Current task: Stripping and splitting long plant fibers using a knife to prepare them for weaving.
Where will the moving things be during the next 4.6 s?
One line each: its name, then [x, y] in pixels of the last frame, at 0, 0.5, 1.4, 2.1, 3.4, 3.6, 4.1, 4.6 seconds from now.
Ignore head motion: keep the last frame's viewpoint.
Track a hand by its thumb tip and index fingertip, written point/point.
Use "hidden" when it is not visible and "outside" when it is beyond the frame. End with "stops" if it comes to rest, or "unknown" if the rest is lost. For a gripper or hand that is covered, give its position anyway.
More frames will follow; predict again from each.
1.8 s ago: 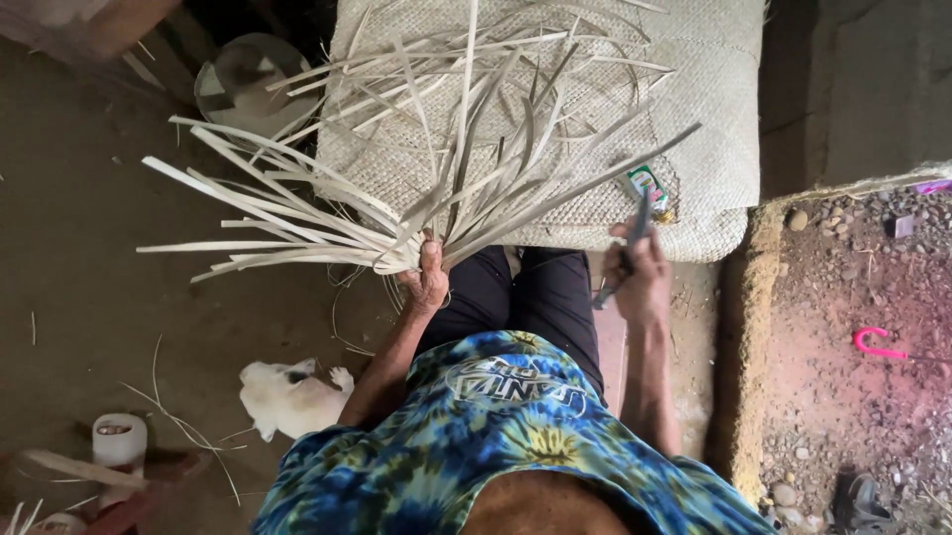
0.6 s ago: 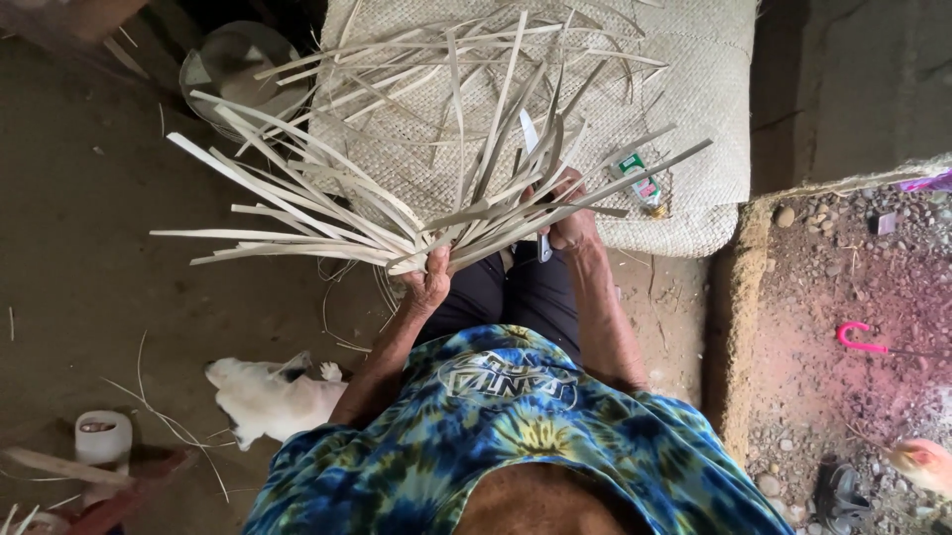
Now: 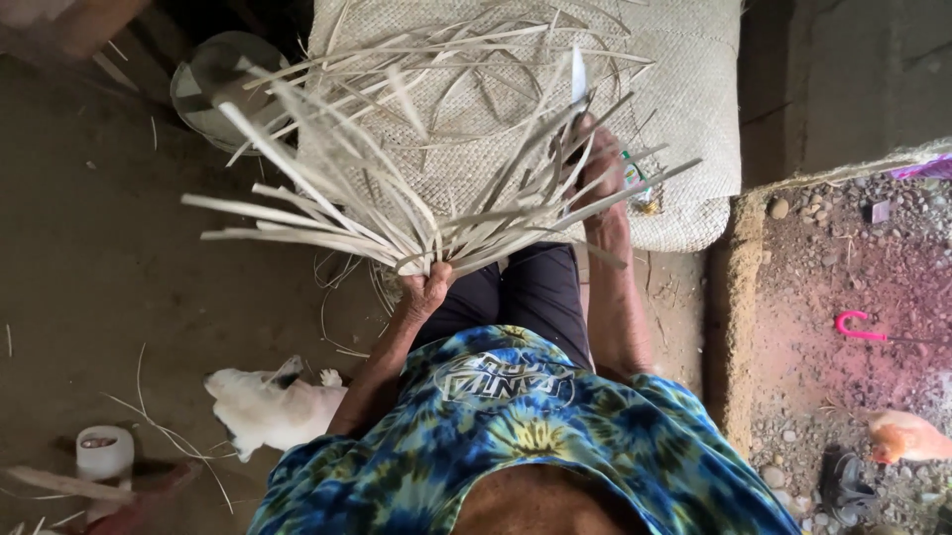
knife with dark handle: [579, 119] [656, 119] [539, 171] hidden [654, 158] stops
large bundle of plant fiber strips: [424, 238] [446, 245] [306, 156] [161, 246] [161, 266] [152, 267] [151, 261] [194, 239]
small loose pile of fiber strips: [424, 62] [424, 62] [424, 62] [424, 62] [424, 62] [429, 51] [423, 49] [451, 113]
left hand: [451, 263]/[438, 248] [471, 277]/[470, 258] [354, 215]/[363, 229] [217, 250]/[238, 257] [231, 267]/[239, 272] [228, 270]/[237, 276] [230, 265]/[238, 264] [261, 257]/[257, 249]
right hand: [569, 131]/[559, 143] [659, 104]/[642, 126] [552, 184]/[555, 180] [510, 190]/[506, 175] [564, 102]/[571, 68] [469, 46]/[473, 8] [454, 14]/outside [504, 110]/[501, 79]

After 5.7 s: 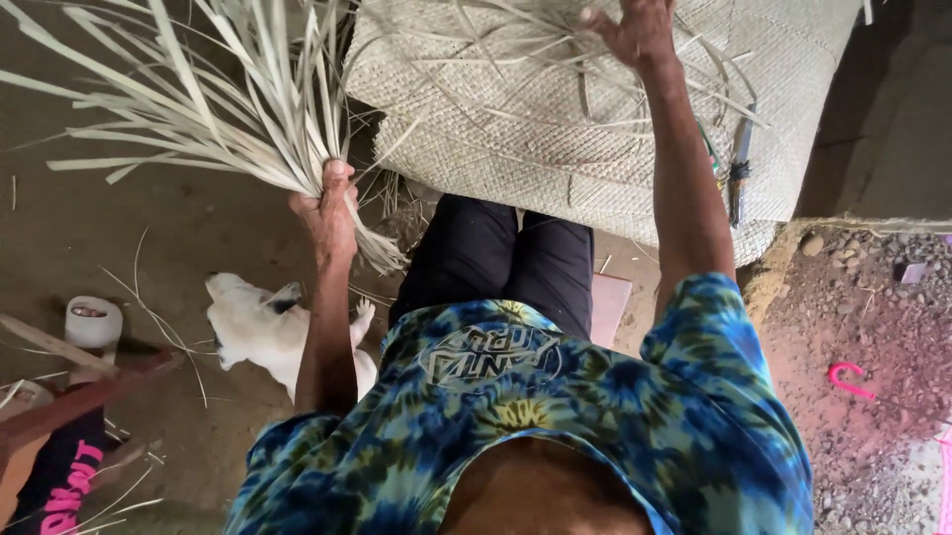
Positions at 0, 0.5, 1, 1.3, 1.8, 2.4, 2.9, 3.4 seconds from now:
large bundle of plant fiber strips: [283, 134] [338, 114] [224, 169] [237, 151] [394, 71] [550, 108] [617, 176] [593, 194]
small loose pile of fiber strips: hidden [574, 36] [556, 53] [539, 73] [589, 91] stops
left hand: [338, 166]/[340, 163] [386, 155]/[388, 149] [294, 187]/[301, 188] [307, 175]/[307, 167] [444, 113]/[456, 121] [548, 173]/[544, 184] [510, 224]/[502, 216] [402, 181]/[410, 154]

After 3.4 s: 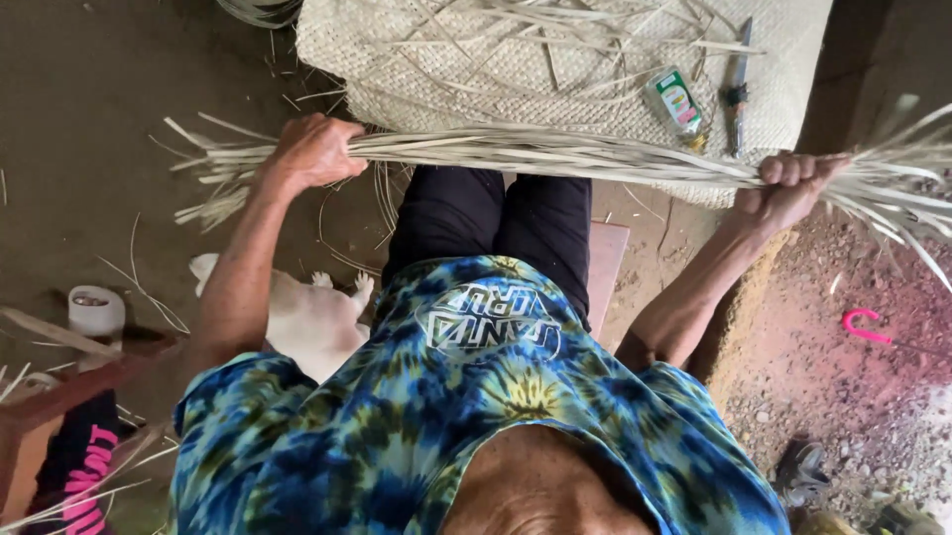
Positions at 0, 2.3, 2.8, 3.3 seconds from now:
large bundle of plant fiber strips: [558, 153] outside outside outside
small loose pile of fiber strips: [535, 27] [535, 27] [533, 53] [530, 42]
right hand: [842, 161]/[834, 154] [722, 21]/[733, 11] [617, 40]/[634, 8] [640, 59]/[650, 16]

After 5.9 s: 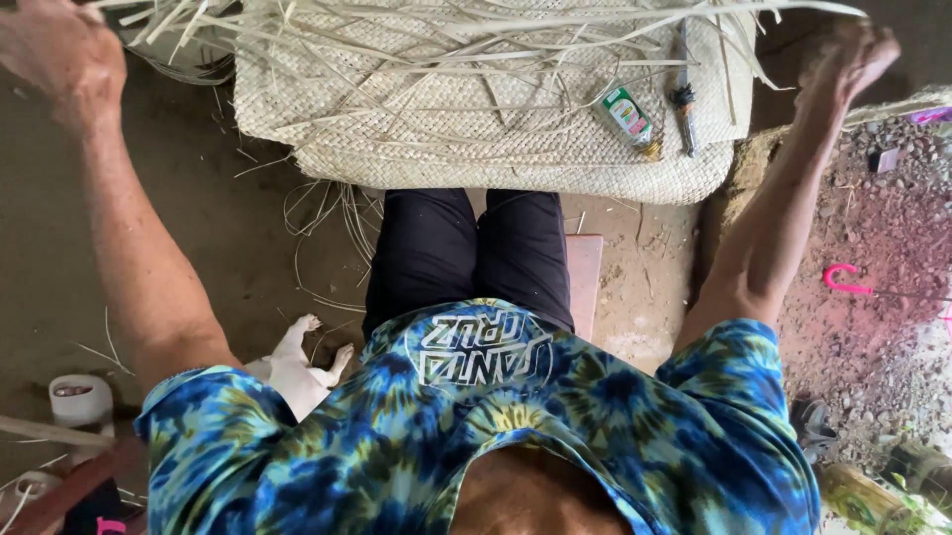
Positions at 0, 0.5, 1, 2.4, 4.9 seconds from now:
single long fiber strip: [491, 21] [633, 30] [456, 96] [435, 99] [558, 50]
left hand: outside/[54, 2] outside [452, 85]/[459, 86] [221, 97]/[230, 97] [561, 71]/[549, 57]
right hand: [854, 26]/[861, 22] outside [459, 99]/[466, 103] [588, 114]/[587, 114] [556, 75]/[577, 59]

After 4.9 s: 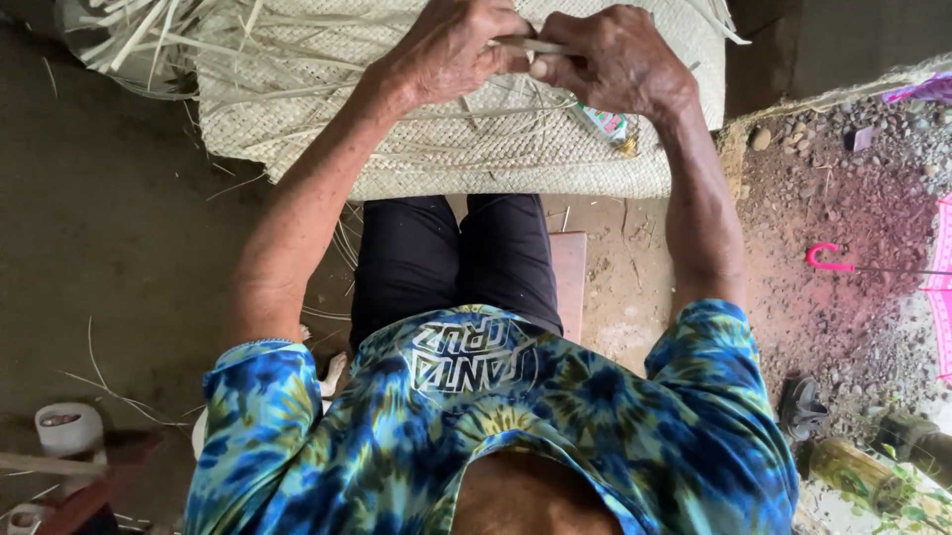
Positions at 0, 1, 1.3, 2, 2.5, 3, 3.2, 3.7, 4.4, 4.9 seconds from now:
single long fiber strip: [528, 46] [536, 21] [728, 4] [471, 35] [480, 56] [477, 41] [452, 59] [399, 55] [414, 19] [386, 27]
right hand: [528, 72]/[548, 55] [711, 37]/[706, 65] [736, 39]/[722, 62] [516, 14]/[521, 11] [528, 1]/[531, 3] [532, 17]/[525, 32] [586, 26]/[574, 39] [545, 100]/[548, 95] [530, 91]/[517, 102] [548, 107]/[530, 116]

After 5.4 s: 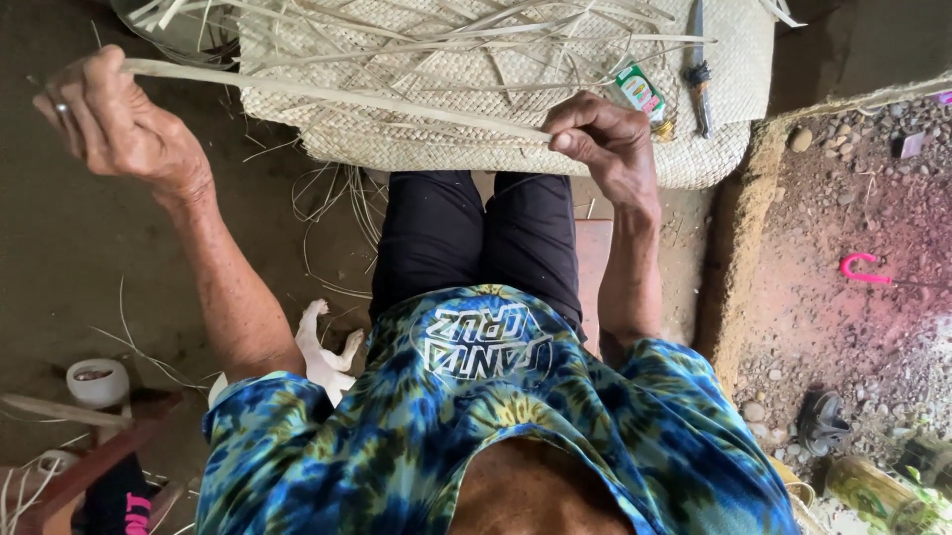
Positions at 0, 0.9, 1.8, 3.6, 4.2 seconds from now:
single long fiber strip: [339, 95] [346, 87] [410, 66] hidden hidden
left hand: [120, 53]/[119, 42] [166, 52]/[169, 41] [242, 31]/[255, 31] [518, 107]/[529, 105] [536, 23]/[534, 36]
right hand: [554, 138]/[557, 131] [487, 174]/[481, 151] [562, 102]/[573, 101] [723, 4]/[725, 4] [660, 65]/[663, 67]

